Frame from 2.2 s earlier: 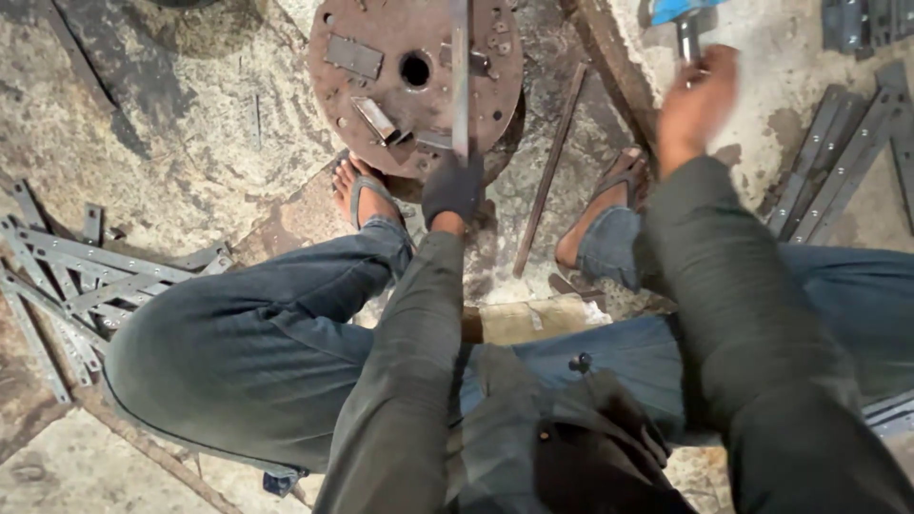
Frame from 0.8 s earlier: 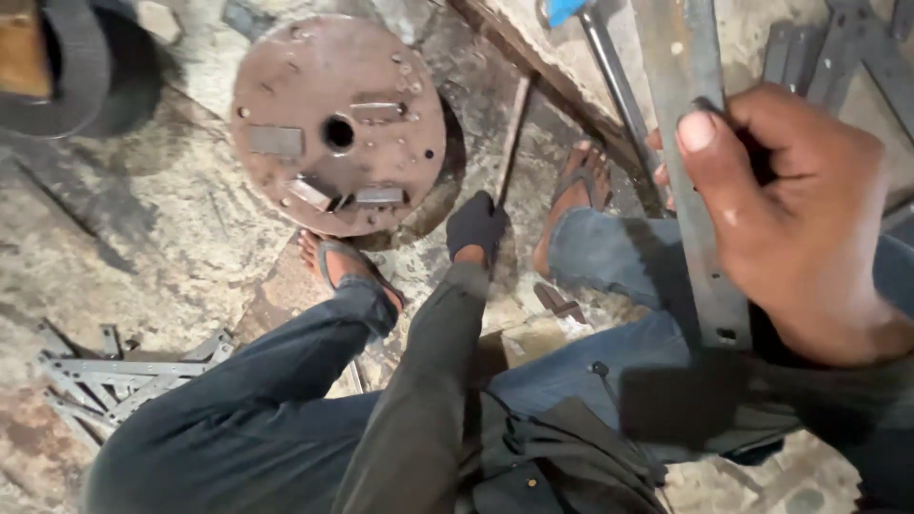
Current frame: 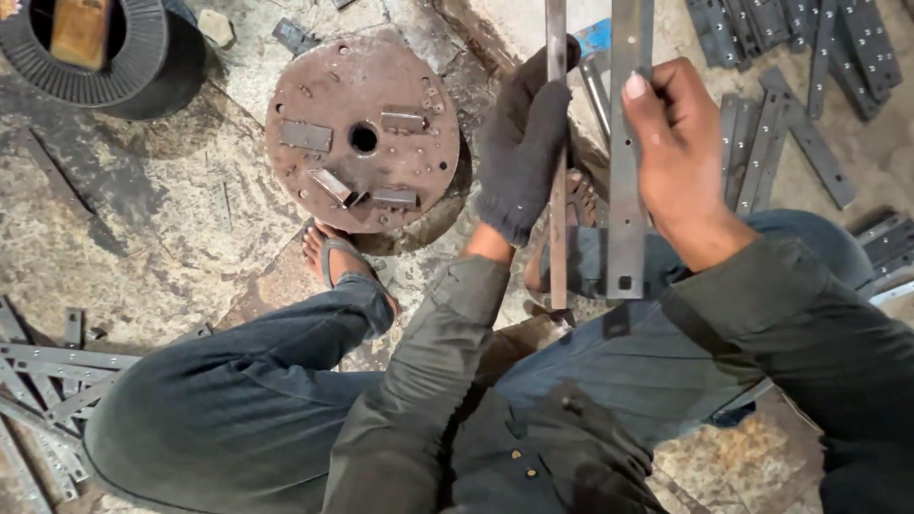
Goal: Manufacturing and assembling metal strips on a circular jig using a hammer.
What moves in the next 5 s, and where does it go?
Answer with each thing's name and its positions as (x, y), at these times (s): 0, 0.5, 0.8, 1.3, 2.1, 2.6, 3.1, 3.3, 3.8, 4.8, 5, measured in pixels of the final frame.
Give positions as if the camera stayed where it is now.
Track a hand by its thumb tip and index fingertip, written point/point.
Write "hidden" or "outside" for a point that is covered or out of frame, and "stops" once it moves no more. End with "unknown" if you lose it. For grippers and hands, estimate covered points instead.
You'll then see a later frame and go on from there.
rusty square metal bar: (557, 100) (591, 113) (595, 118) (593, 120) (595, 122) (595, 122) (596, 122) (597, 122) (596, 119) (606, 105) (603, 107)
left hand: (557, 94)/(559, 57) (589, 109)/(581, 64) (593, 112)/(584, 66) (591, 108)/(586, 71) (594, 110)/(587, 76) (594, 110)/(588, 77) (595, 111)/(591, 78) (597, 112)/(589, 78) (592, 110)/(588, 75) (606, 111)/(588, 57) (601, 114)/(589, 55)
right hand: (632, 86)/(637, 110) (621, 94)/(626, 113) (622, 98)/(630, 117) (623, 98)/(626, 119) (626, 99)/(627, 121) (626, 99)/(628, 123) (627, 97)/(629, 120) (626, 99)/(627, 121) (628, 96)/(623, 117) (630, 98)/(616, 130) (639, 89)/(629, 137)

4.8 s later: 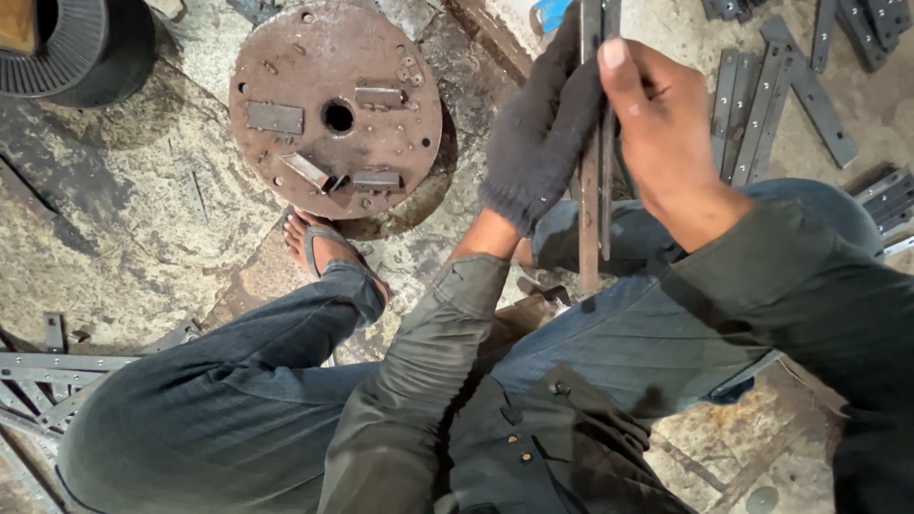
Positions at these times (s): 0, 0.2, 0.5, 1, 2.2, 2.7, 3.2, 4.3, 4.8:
flat grey metal strip with holes: (610, 36) (603, 43) (611, 42) (618, 42) (615, 44) (616, 46) (607, 50) (587, 61) (524, 64)
rusty square metal bar: (590, 71) (587, 74) (593, 74) (595, 75) (591, 78) (591, 83) (584, 87) (471, 229) (491, 183)
hammer with blue head: (554, 26) (554, 26) (554, 26) (554, 26) (554, 26) (554, 26) (554, 26) (554, 26) outside
left hand: (591, 78)/(568, 15) (585, 81)/(569, 13) (589, 84)/(571, 25) (589, 81)/(580, 17) (586, 86)/(580, 21) (586, 83)/(582, 16) (580, 82)/(576, 21) (476, 227)/(464, 234) (514, 137)/(525, 156)
right hand: (617, 61)/(603, 97) (627, 50)/(617, 105) (629, 52)/(620, 105) (638, 55)/(609, 94) (633, 57)/(605, 96) (632, 54)/(599, 87) (625, 55)/(589, 84) (571, 63)/(585, 81) (547, 88)/(554, 76)

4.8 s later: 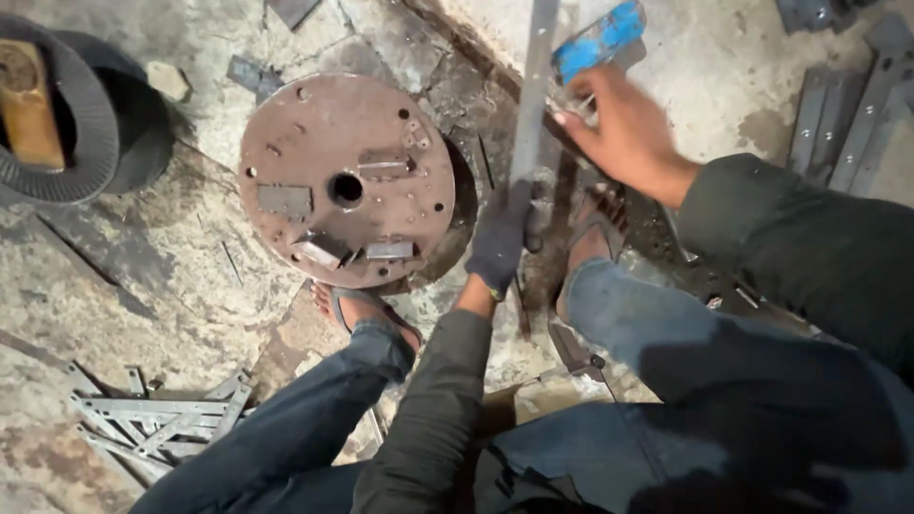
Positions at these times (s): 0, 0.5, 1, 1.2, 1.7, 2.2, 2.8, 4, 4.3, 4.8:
flat grey metal strip with holes: (534, 93) (564, 71) (566, 97) (563, 98) (548, 117) (561, 119) (561, 116) (566, 96) (576, 99) (565, 125)
hammer with blue head: (611, 74) (640, 92) (643, 85) (626, 81) (626, 91) (624, 81) (661, 46) (634, 85) (640, 86) (648, 77)
left hand: (526, 187)/(543, 199) (544, 135)/(540, 145) (555, 135)/(544, 154) (553, 131)/(546, 155) (539, 151)/(541, 183) (530, 195)/(530, 228) (515, 227)/(514, 253) (551, 140)/(542, 168) (548, 178)/(543, 210) (531, 231)/(529, 260)
right hand: (564, 122)/(574, 101) (641, 151)/(665, 142) (642, 132)/(664, 130) (624, 136)/(653, 142) (611, 138)/(647, 133) (621, 127)/(657, 127) (644, 85)/(676, 89) (628, 122)/(657, 131) (635, 123)/(664, 131) (642, 103)/(676, 117)

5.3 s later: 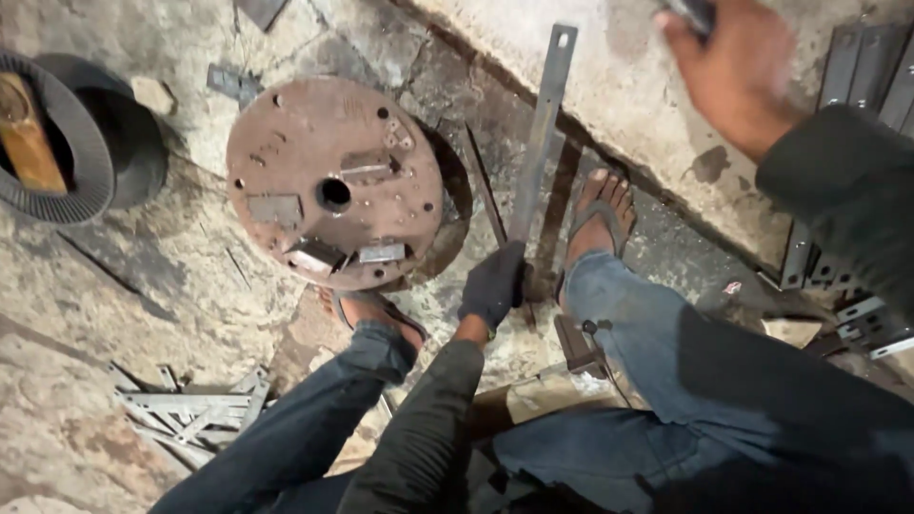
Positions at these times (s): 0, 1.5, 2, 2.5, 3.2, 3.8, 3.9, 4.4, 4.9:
flat grey metal strip with holes: (537, 150) (621, 383) (489, 291) (463, 283) (474, 297) (468, 309) (468, 315) (470, 301) (507, 306)
rusty square metal bar: (498, 228) (484, 216) (432, 189) (456, 290) (466, 302) (465, 307) (465, 308) (463, 302) (459, 312)
hammer with blue head: (685, 11) (522, 373) stops
left hand: (518, 252)/(525, 269) (496, 233)/(487, 233) (458, 223)/(460, 197) (468, 323)/(435, 239) (472, 332)/(435, 231) (475, 333)/(431, 240) (475, 337)/(432, 239) (475, 334)/(432, 237) (465, 332)/(428, 244)
right hand: (658, 39)/(698, 44) (610, 441)/(614, 378) (495, 348)/(493, 286) (473, 344)/(473, 273) (478, 348)/(478, 273) (477, 366)/(473, 284) (477, 375)/(470, 289) (481, 357)/(473, 283) (508, 341)/(518, 315)

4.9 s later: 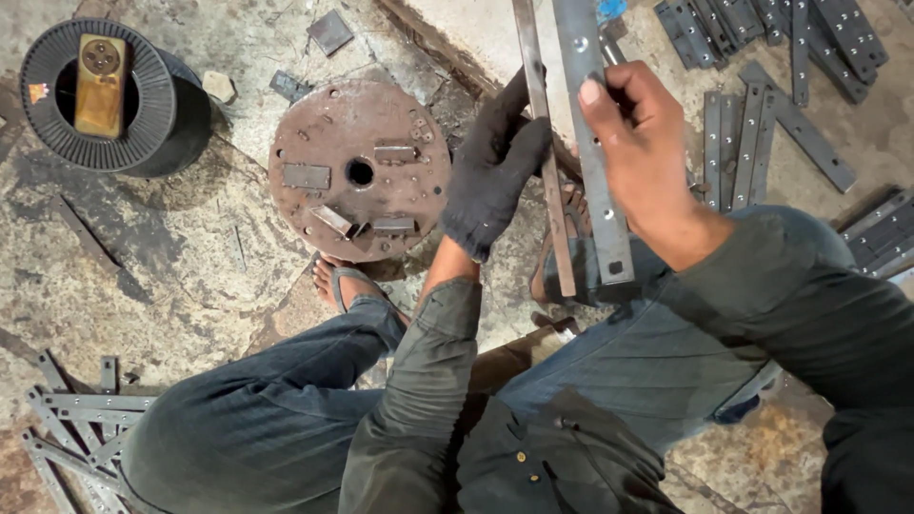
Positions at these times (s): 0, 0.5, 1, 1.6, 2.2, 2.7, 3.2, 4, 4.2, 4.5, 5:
flat grey metal strip with holes: (584, 74) (590, 73) (593, 71) (590, 72) (587, 72) (584, 74) (624, 67) (590, 76) stops
rusty square metal bar: (541, 111) (564, 112) (567, 113) (565, 114) (562, 113) (560, 115) (546, 115) (565, 115) stops
left hand: (541, 129)/(528, 75) (567, 139)/(549, 81) (569, 142)/(551, 81) (568, 140)/(549, 79) (565, 137)/(547, 79) (563, 138)/(544, 81) (549, 127)/(537, 71) (568, 136)/(552, 75) (569, 136)/(553, 77) (571, 138)/(554, 81) (573, 140)/(557, 87)
right hand: (582, 97)/(582, 101) (592, 92)/(600, 109) (596, 90)/(601, 106) (592, 92)/(591, 103) (592, 94)/(588, 104) (590, 95)/(585, 104) (632, 71)/(616, 53) (591, 97)/(594, 102) (589, 98)/(594, 100) (592, 98)/(597, 99) (598, 96)/(601, 101)

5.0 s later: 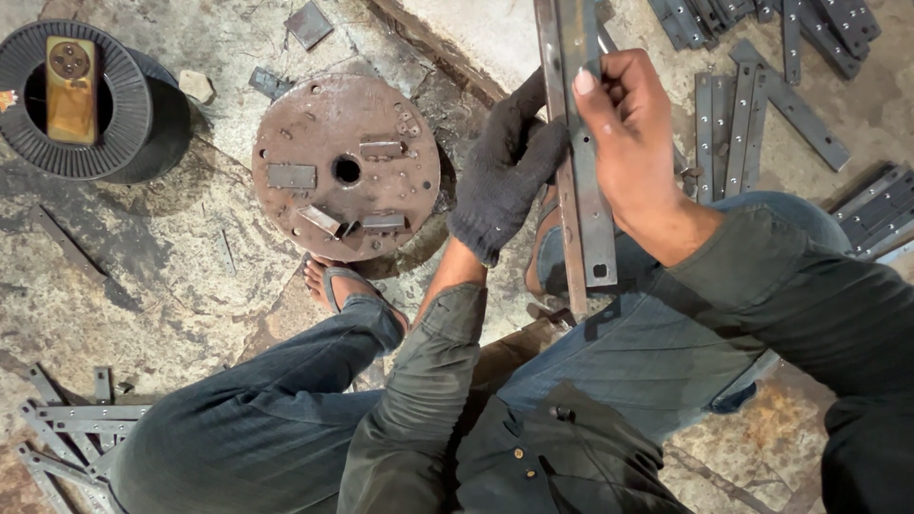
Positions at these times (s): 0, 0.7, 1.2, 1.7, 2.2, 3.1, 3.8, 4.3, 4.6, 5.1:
flat grey metal strip with holes: (580, 63) (581, 66) (581, 67) (578, 71) (575, 75) (575, 81) (574, 82) (575, 83) (574, 84) (578, 108)
rusty square metal bar: (556, 109) (558, 111) (557, 111) (554, 112) (552, 114) (552, 121) (551, 122) (551, 122) (551, 123) (512, 128)
left hand: (559, 130)/(541, 76) (561, 129)/(545, 74) (560, 130)/(542, 76) (558, 130)/(543, 76) (554, 129)/(539, 75) (550, 130)/(540, 81) (548, 130)/(539, 81) (549, 131)/(539, 83) (549, 131)/(539, 81) (527, 165)/(510, 148)

